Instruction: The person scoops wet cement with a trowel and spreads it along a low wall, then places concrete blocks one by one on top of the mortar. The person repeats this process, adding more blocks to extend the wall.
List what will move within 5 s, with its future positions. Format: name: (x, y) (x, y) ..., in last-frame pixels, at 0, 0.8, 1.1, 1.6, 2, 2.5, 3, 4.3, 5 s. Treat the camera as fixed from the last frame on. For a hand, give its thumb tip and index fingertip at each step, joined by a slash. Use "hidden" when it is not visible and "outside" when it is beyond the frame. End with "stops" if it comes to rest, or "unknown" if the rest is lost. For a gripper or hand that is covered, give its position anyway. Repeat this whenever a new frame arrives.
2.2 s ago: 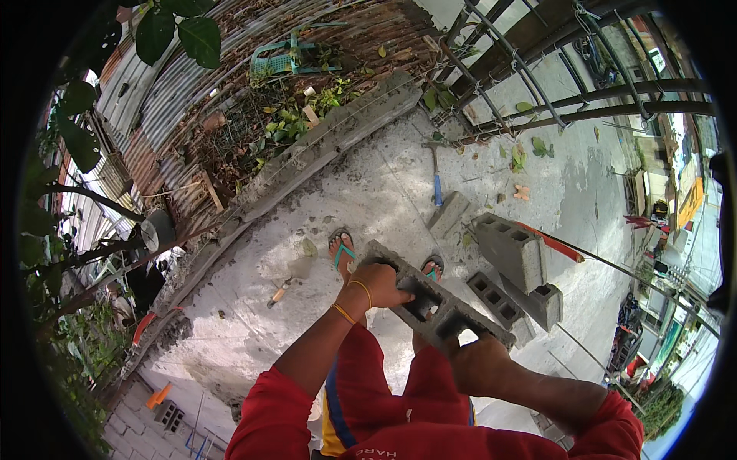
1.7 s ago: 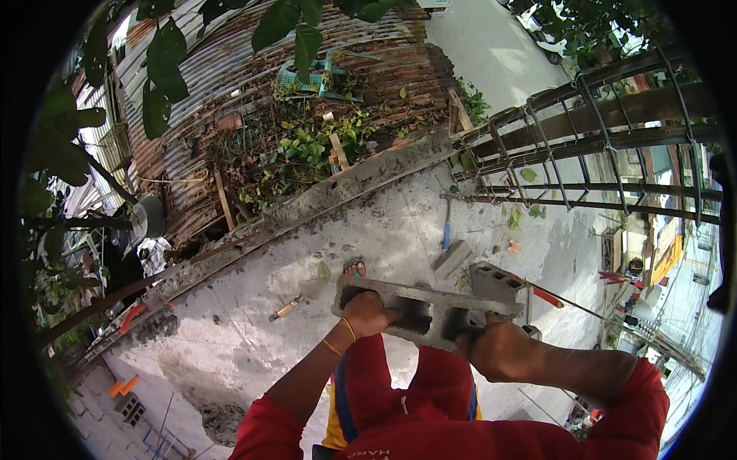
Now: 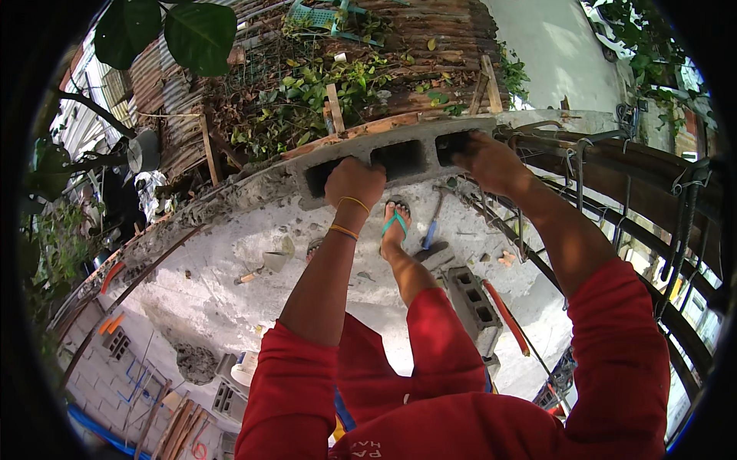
gray hollow concrete block: (397, 159) (404, 156) (403, 153) (394, 152) (399, 158) (401, 152) (388, 151) (360, 274) (348, 307)
left hand: (377, 168)/(361, 177) (391, 163)/(378, 178) (392, 167)/(379, 183) (397, 164)/(380, 184) (326, 198)/(298, 186) (335, 186)/(320, 183) (306, 195)/(296, 187) (310, 290)/(305, 283) (289, 326)/(285, 315)
right hand: (472, 163)/(453, 156) (482, 166)/(463, 152) (438, 154)/(455, 152) (426, 161)/(453, 163) (423, 160)/(448, 167) (416, 160)/(442, 164) (422, 168)/(443, 171) (374, 280)/(388, 281) (369, 317)/(386, 316)

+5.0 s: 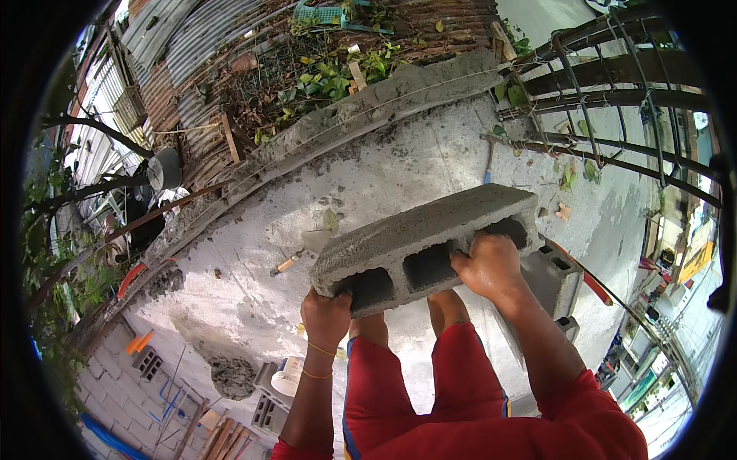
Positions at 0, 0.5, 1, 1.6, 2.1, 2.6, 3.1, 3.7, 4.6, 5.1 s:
gray hollow concrete block: (424, 250) (374, 62) (361, 88) (345, 111) (345, 108) (368, 98) (364, 98) (368, 95) (384, 107) (377, 108)
left hand: (345, 291)/(338, 279) (210, 181)/(214, 174) (269, 139)/(278, 132) (277, 142)/(284, 136) (283, 143)/(287, 140) (300, 137)/(282, 146) (291, 123)/(274, 147) (282, 112)/(273, 146) (284, 117)/(271, 154) (282, 117)/(271, 153)
right hand: (455, 255)/(474, 254) (464, 28)/(501, 39) (408, 76)/(413, 74) (401, 85)/(404, 84) (404, 86)/(408, 85) (421, 50)/(441, 44) (462, 60)/(472, 59) (455, 55)/(472, 53) (452, 45)/(472, 60) (454, 49)/(464, 61)

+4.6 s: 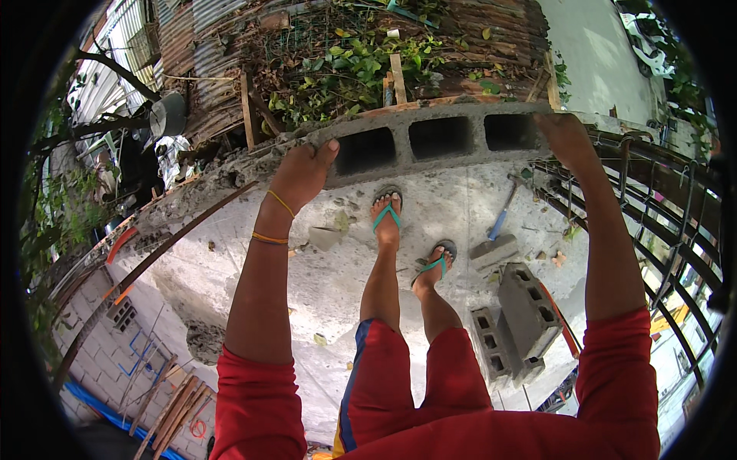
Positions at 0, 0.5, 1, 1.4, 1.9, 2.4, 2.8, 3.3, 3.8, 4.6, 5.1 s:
gray hollow concrete block: (438, 140) (431, 140) (426, 139) (430, 129) (421, 128) (429, 126) stops
gray hollow concrete block: (492, 345) (492, 345) (492, 345) (492, 345) (492, 345) (492, 345) (492, 345) (492, 345) (492, 345) (485, 351) (445, 365)
left hand: (339, 140)/(312, 174) (336, 138)/(311, 171) (330, 142)/(308, 172) (331, 138)/(311, 162) (319, 161)/(304, 168) (348, 302)/(336, 287) (335, 373)/(330, 366) (283, 378)/(285, 374) (336, 399)/(332, 390) (345, 417)/(341, 411) (325, 407)/(320, 399)
right hand: (536, 114)/(545, 131) (534, 117)/(537, 128) (531, 118)/(537, 130) (533, 124)/(540, 112) (500, 262)/(499, 262) (497, 318)/(496, 321) (481, 351)/(487, 353) (433, 411)/(437, 411) (498, 395)/(485, 390) (501, 372)/(494, 366) (454, 381)/(459, 369)

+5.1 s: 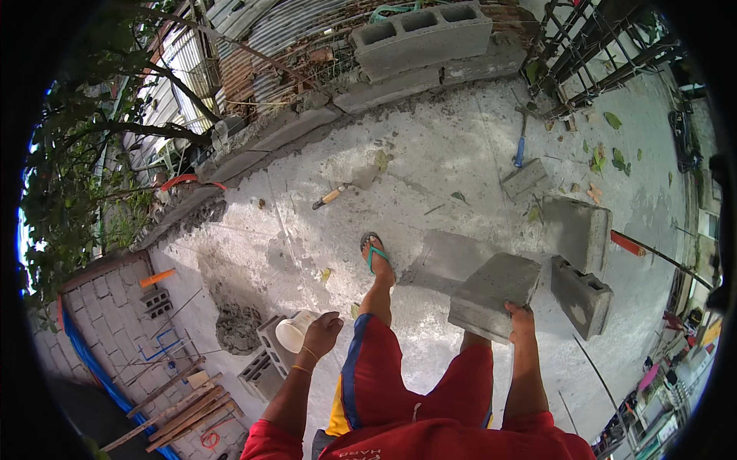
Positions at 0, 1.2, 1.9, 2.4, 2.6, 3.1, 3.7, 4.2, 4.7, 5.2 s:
gray hollow concrete block: (495, 297) (392, 292) (359, 319) (368, 328) (360, 336) (349, 340) (323, 334) (333, 335) (169, 215) hidden
left hand: (342, 321)/(339, 315) (328, 288)/(336, 270) (282, 292)/(290, 282) (304, 289)/(308, 281) (284, 298)/(290, 292) (252, 294)/(260, 288) (226, 297)/(230, 290) (220, 303)/(223, 302) (82, 255)/(87, 253) unknown
right hand: (507, 303)/(511, 295) (317, 416)/(332, 386) outside/(316, 427) (293, 450)/(312, 440) outside/(333, 440) outside outside (391, 446)/(413, 419) unknown

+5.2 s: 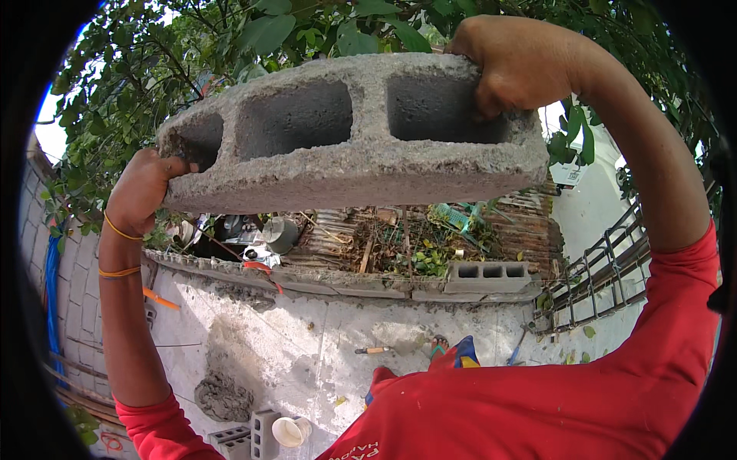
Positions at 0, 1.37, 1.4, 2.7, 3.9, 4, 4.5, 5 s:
gray hollow concrete block: (346, 132) (384, 249) (385, 249) (395, 273) (397, 273) (406, 275) (411, 275) (401, 276)
left hand: (182, 179)/(187, 173) (342, 251)/(332, 253) (343, 252)/(333, 254) (360, 270)/(358, 271) (361, 270)/(356, 269) (354, 268)/(348, 269) (352, 287)/(359, 290) (357, 279)/(362, 276)
right hand: (488, 115)/(477, 93) (436, 241)/(432, 237) (436, 242)/(432, 238) (432, 270)/(430, 261) (438, 270)/(435, 260) stops

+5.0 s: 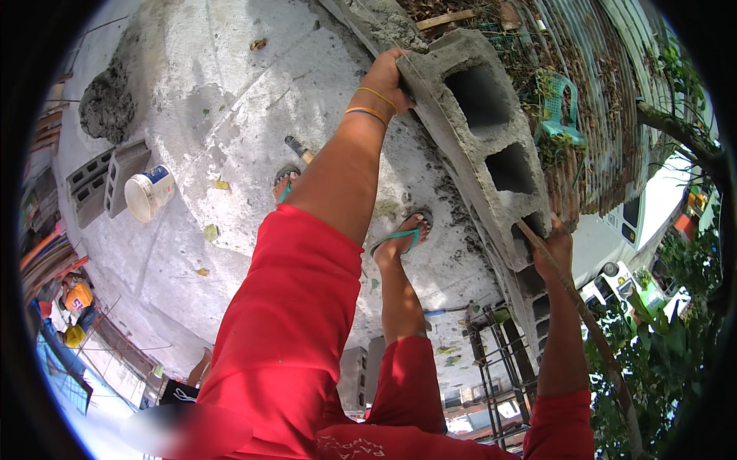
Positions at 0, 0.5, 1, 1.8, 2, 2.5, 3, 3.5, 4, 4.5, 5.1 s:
left hand: (408, 48)/(425, 54) (411, 47)/(426, 48) (404, 47)/(420, 52) (265, 202)/(270, 200) (211, 243)/(218, 241) (175, 279)/(179, 287) (164, 322)/(163, 312) (186, 332)/(173, 327) (173, 360)/(170, 354) (204, 396)/(202, 392) (271, 392)/(271, 389)
right hand: (536, 234)/(542, 215) (530, 233)/(543, 208) (528, 235)/(540, 212) (549, 248)/(566, 232) (522, 275)/(530, 264) (338, 378)/(334, 375) (283, 397)/(283, 397) (317, 406)/(320, 405) (399, 383)/(402, 380) (385, 383)/(389, 378) (367, 415)/(375, 405)

